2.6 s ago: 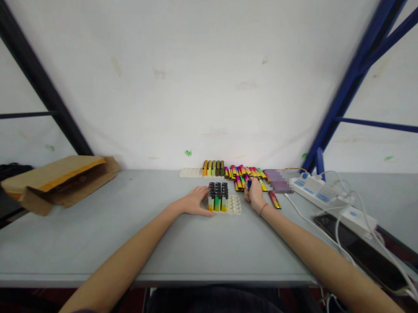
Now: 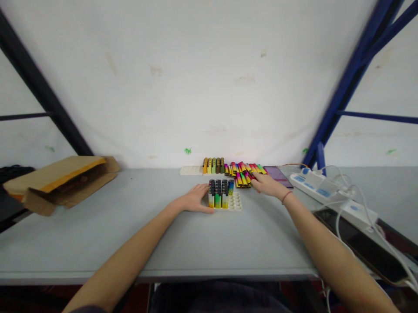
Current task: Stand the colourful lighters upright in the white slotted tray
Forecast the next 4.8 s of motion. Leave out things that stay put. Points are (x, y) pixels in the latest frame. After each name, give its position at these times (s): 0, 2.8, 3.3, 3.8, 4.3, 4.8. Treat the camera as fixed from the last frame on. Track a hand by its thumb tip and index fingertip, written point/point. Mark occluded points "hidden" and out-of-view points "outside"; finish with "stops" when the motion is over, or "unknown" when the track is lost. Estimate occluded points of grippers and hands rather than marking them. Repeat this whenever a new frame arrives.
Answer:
red and yellow lighter: hidden (248, 182) (249, 182) (239, 182) (233, 190) (232, 190)
right hand: (252, 182)/(251, 186) (251, 171)/(245, 184) (250, 174)/(249, 184) (236, 178)/(236, 179) (231, 190)/(233, 186) (232, 189)/(234, 185)

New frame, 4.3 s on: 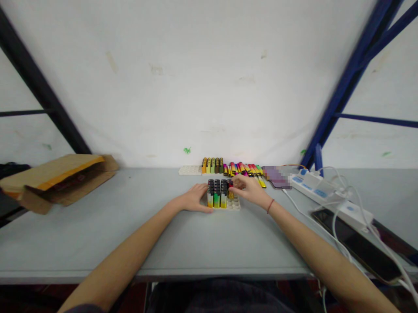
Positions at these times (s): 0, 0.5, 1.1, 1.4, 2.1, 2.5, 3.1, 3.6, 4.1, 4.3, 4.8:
magenta and yellow lighter: hidden hidden hidden hidden hidden (266, 180) (267, 177) (267, 182) (246, 172) (244, 176) (247, 181)
right hand: (229, 189)/(232, 186) (230, 188)/(233, 185) (231, 188)/(234, 186) (246, 176)/(245, 179) (267, 178)/(268, 179) (268, 179)/(270, 179) (268, 181)/(270, 179) (267, 186)/(270, 184) (244, 171)/(246, 177) (242, 170)/(243, 179) (248, 169)/(248, 185)

